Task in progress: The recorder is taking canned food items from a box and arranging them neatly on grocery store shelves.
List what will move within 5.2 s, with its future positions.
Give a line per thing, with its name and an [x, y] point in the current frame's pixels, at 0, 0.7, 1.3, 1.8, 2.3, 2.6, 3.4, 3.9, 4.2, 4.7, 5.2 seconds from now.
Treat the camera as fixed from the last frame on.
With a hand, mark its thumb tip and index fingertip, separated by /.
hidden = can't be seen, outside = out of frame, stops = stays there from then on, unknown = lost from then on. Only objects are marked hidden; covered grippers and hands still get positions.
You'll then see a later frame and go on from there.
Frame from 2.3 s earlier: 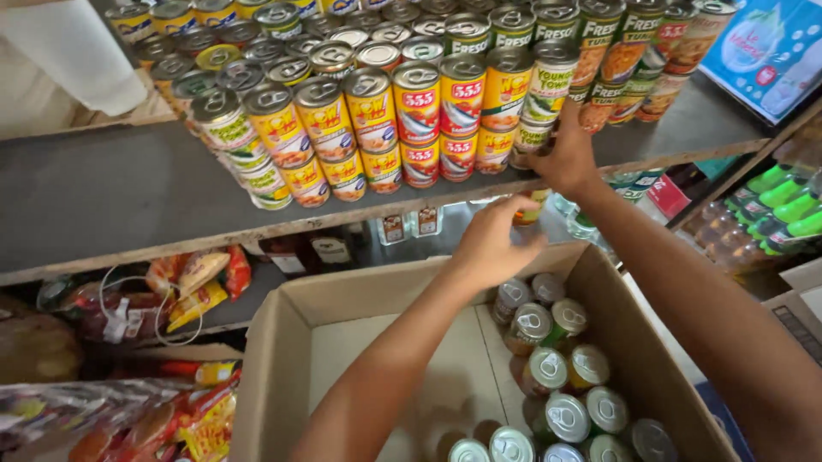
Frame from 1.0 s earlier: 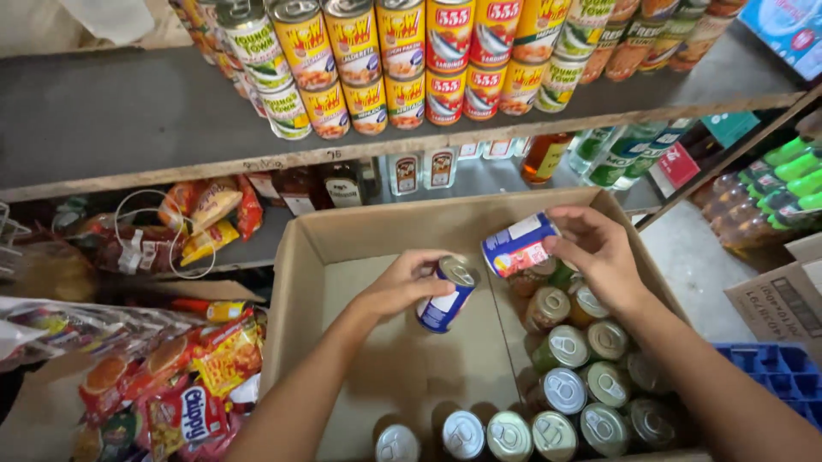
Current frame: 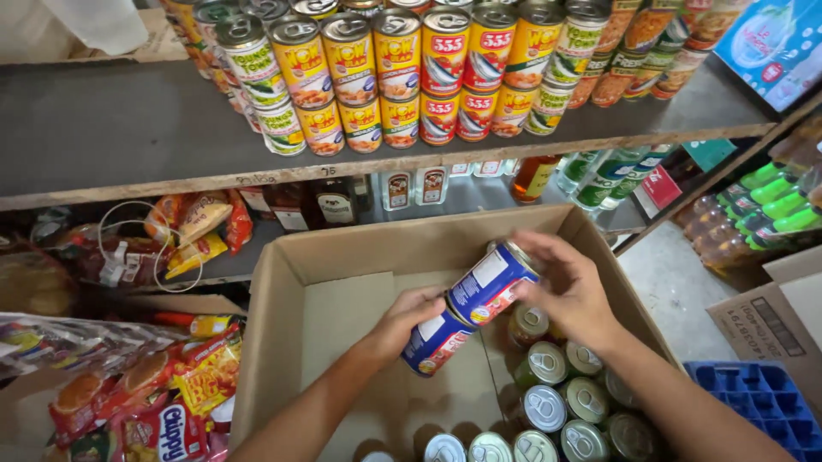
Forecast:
blue corned beef can: [437, 340] [451, 347] [569, 202] [580, 88] [575, 89] [573, 96] stops
blue corned beef can: [493, 282] [491, 280] [611, 131] [621, 14] [604, 21] [600, 40] stops
red-labeled sardine can: [444, 450] hidden hidden hidden hidden hidden [440, 412] [423, 300] [425, 310] [429, 318] [442, 380]
Fresca hot and spicy tuna can: [489, 450] hidden hidden hidden hidden hidden [476, 409] [486, 298] [494, 274] [495, 284] [485, 334]
left hand: [442, 302]/[465, 299] [446, 310]/[471, 297] [558, 165]/[564, 151] [605, 134]/[588, 88] [598, 131]/[587, 102] [551, 216]/[552, 201] [435, 442]/[443, 409] [422, 287]/[425, 268] [439, 304]/[441, 286] [450, 333]/[434, 303] [439, 411]/[434, 366]
right hand: [517, 290]/[519, 236] [474, 337]/[479, 282] [579, 183]/[598, 134] [583, 68]/[611, 31] [574, 78]/[597, 38] [580, 125]/[629, 83] [508, 433]/[474, 407] [505, 303]/[494, 257] [524, 271]/[523, 230] [518, 282]/[516, 243] [498, 361]/[474, 314]

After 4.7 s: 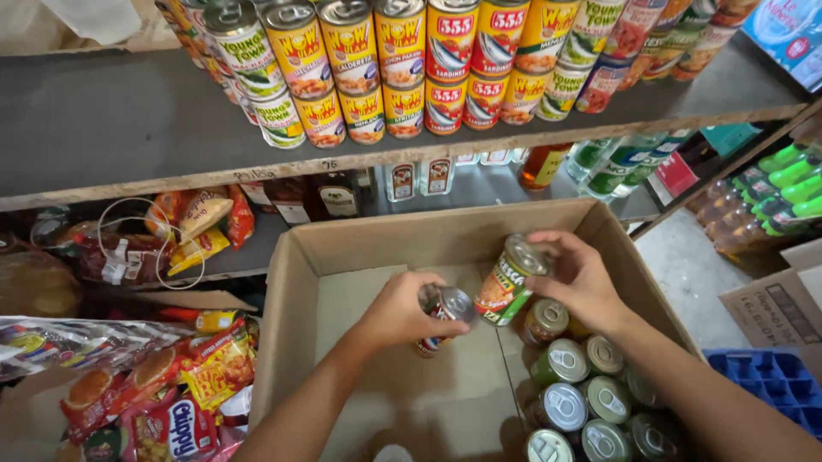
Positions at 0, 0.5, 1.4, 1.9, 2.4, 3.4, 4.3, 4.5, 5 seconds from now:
red-labeled sardine can: [441, 317] [454, 381] [462, 428] [460, 420] stops
Fresca hot and spicy tuna can: [510, 281] [499, 333] [501, 373] stops
dark green Young's Town sardine can: [517, 245] [517, 245] [517, 245] [506, 255] [476, 251] [484, 244] [466, 277] [480, 260] [557, 247]
dark green Young's Town sardine can: [549, 237] [549, 237] [549, 237] [538, 241] [512, 241] [542, 189] [491, 225] [510, 209] [593, 173]
left hand: [462, 333]/[446, 300] [451, 413]/[445, 366] [452, 455]/[474, 404] [454, 393]/[446, 355] [462, 397]/[459, 359] [496, 258]/[476, 234] [490, 288]/[467, 240] [502, 277]/[477, 231] [565, 249]/[554, 197]
right hand: [535, 279]/[532, 238] [513, 362]/[487, 312] [532, 378]/[496, 341] [493, 262]/[542, 243] [492, 260]/[524, 235] [539, 208]/[564, 168] [505, 244]/[508, 169] [504, 253]/[516, 166] [589, 211]/[579, 173]

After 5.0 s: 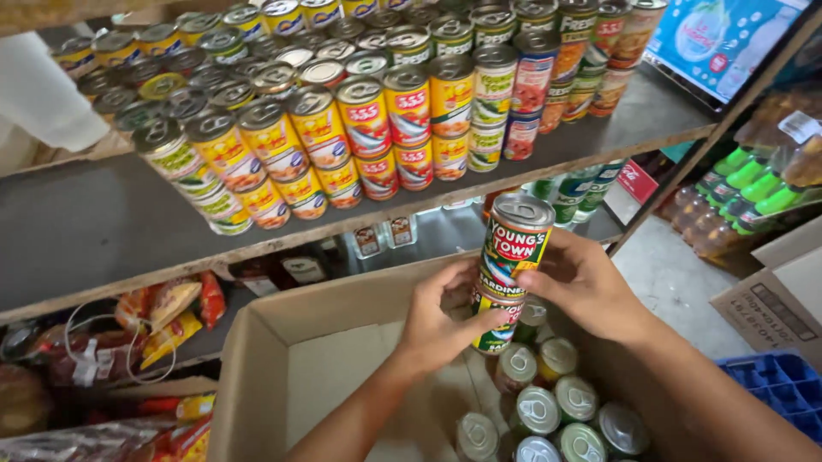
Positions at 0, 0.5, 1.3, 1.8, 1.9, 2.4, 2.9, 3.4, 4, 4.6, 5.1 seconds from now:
dark green Young's Town sardine can: [495, 320] [516, 322] [550, 291] [599, 153] [599, 136] [570, 140] [564, 132] stops
dark green Young's Town sardine can: [515, 245] [533, 243] [561, 209] [630, 86] [629, 66] [585, 84] [585, 75] stops
green and orange Fresca tuna can: [514, 367] [514, 367] [514, 367] [514, 367] [514, 367] [514, 367] [494, 327] [425, 381] [434, 408] [429, 406] [437, 413]
green and orange Fresca tuna can: [529, 317] [529, 317] [529, 317] [529, 317] [529, 317] [529, 317] [531, 312] [507, 297] [453, 343] [461, 328] [457, 340]
left hand: [506, 317]/[492, 264] [517, 318]/[509, 255] [550, 284]/[535, 250] [601, 162]/[585, 123] [593, 154]/[576, 114] [503, 326]/[502, 308] [497, 345]/[502, 291] [438, 379]/[421, 322] [448, 407]/[436, 347] [444, 404]/[427, 331] [450, 413]/[434, 358]
right hand: [523, 277]/[511, 238] [548, 277]/[528, 224] [568, 269]/[556, 226] [590, 175]/[614, 110] [584, 152]/[610, 84] [555, 150]/[586, 95] [549, 342]/[510, 311] [512, 318]/[503, 268] [465, 362]/[466, 286] [469, 381]/[457, 316] [465, 385]/[455, 314]

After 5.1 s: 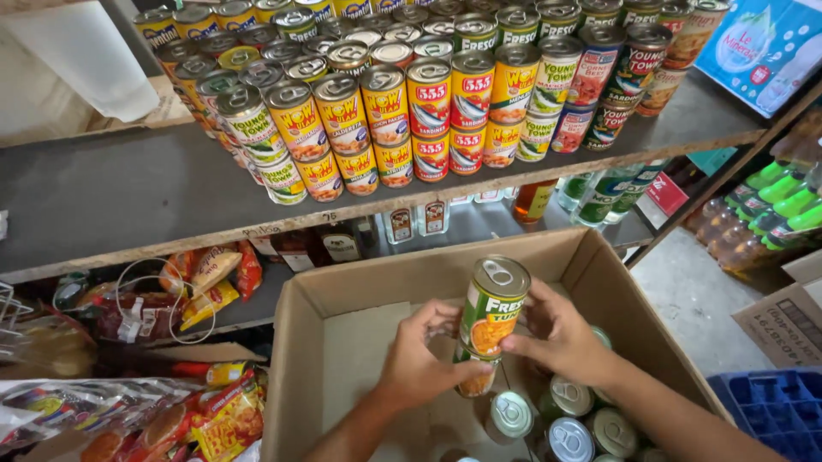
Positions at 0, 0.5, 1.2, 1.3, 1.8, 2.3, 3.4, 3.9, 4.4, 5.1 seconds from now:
green and orange Fresca tuna can: [475, 368] [476, 364] [481, 353] [489, 346] [632, 179] [638, 102] [634, 108] stops
green and orange Fresca tuna can: [493, 305] [491, 300] [479, 280] [489, 274] [684, 98] [674, 26] hidden hidden hidden [672, 42]
red and yellow 555 sardine can: [547, 347] [547, 347] [547, 347] [547, 347] [547, 347] [547, 347] [547, 347] [545, 340] [527, 336] [473, 305]
red and yellow 555 sardine can: [597, 339] [597, 339] [597, 339] [597, 339] [597, 339] [597, 339] [597, 339] [578, 326] [561, 314] [519, 316]
left hand: [487, 369]/[471, 319] [487, 364]/[464, 318] [481, 350]/[460, 294] [491, 343]/[468, 286] [650, 178]/[631, 127] [681, 135]/[646, 94] [500, 390]/[517, 358] [494, 383]/[505, 364] [504, 376]/[505, 345] [492, 329]/[479, 297]
right hand: [502, 345]/[495, 279] [505, 339]/[490, 279] [482, 366]/[507, 259] [491, 356]/[517, 251] [643, 186]/[728, 91] [644, 98]/[715, 14] [576, 351]/[534, 314] [546, 371]/[534, 331] [529, 348]/[541, 323] [515, 328]/[517, 267]

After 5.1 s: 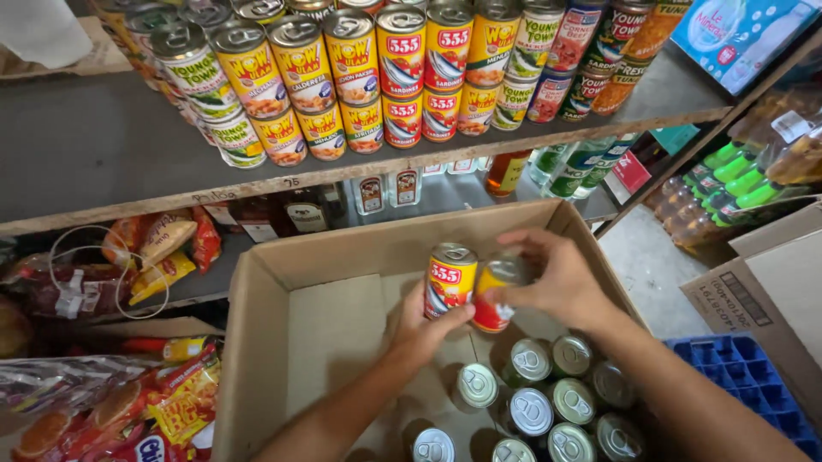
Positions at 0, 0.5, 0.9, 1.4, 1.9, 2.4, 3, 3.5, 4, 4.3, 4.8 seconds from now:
Fresca hot and spicy tuna can: [474, 386] [474, 386] [474, 386] [474, 386] [474, 386] [474, 386] [474, 386] [474, 386] [474, 386] [491, 377] [486, 380]
red and yellow 555 sardine can: [450, 282] [468, 308] [466, 299] [459, 303] [456, 294] [618, 167] [659, 83] [643, 87] stops
red and yellow 555 sardine can: [497, 294] [509, 249] [507, 235] [499, 239] [495, 227] [704, 91] [712, 10] [671, 21] stops
bright green can: [528, 362] [528, 362] [528, 362] [528, 362] [528, 362] [528, 362] [528, 362] [528, 362] [527, 354] [529, 353] [521, 334]
left hand: [469, 307]/[457, 275] [486, 337]/[473, 294] [490, 328]/[472, 286] [489, 326]/[469, 281] [491, 312]/[465, 272] [598, 232]/[567, 165] [524, 293]/[522, 268] [481, 353]/[495, 326] [475, 402]/[482, 358] [476, 407]/[482, 367] [476, 405]/[487, 370]
right hand: [493, 307]/[497, 244] [511, 239]/[515, 203] [485, 282]/[501, 220] [469, 298]/[502, 226] [477, 285]/[487, 227] [646, 160]/[668, 117] [671, 63]/[697, 18] [608, 109]/[651, 54] [547, 359]/[527, 319] [554, 384]/[499, 353] [547, 362]/[503, 312]

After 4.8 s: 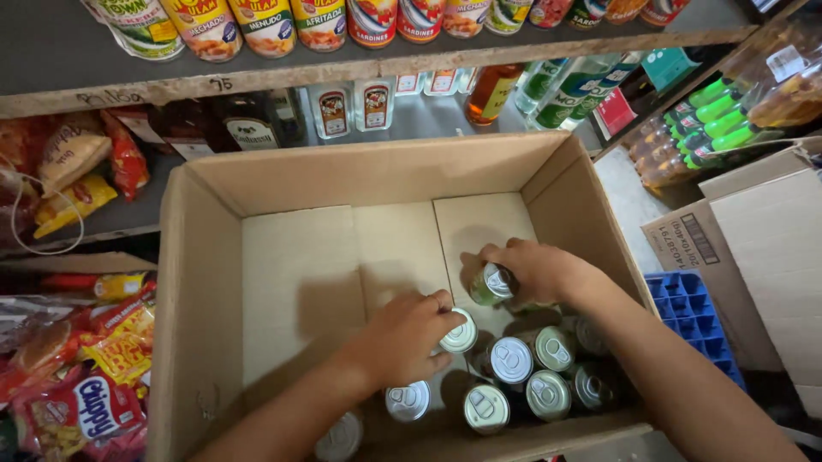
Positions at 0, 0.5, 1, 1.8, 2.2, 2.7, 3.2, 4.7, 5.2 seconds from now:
Fresca hot and spicy tuna can: [455, 331] [452, 326] [436, 311] [419, 273] [328, 167] [154, 1] [177, 29] [149, 6] outside
bright green can: [492, 284] [477, 265] [476, 284] [451, 232] [354, 92] outside outside [227, 6] outside
left hand: [446, 363]/[459, 327] [446, 332]/[446, 263] [445, 346]/[442, 306] [443, 304]/[420, 239] [366, 184]/[320, 121] outside [204, 15]/outside [197, 56]/outside [190, 67]/outside
right hand: [520, 316]/[478, 263] [494, 300]/[457, 252] [497, 316]/[476, 283] [452, 263]/[455, 194] [341, 167]/[338, 88] outside outside [219, 44]/outside [259, 72]/outside

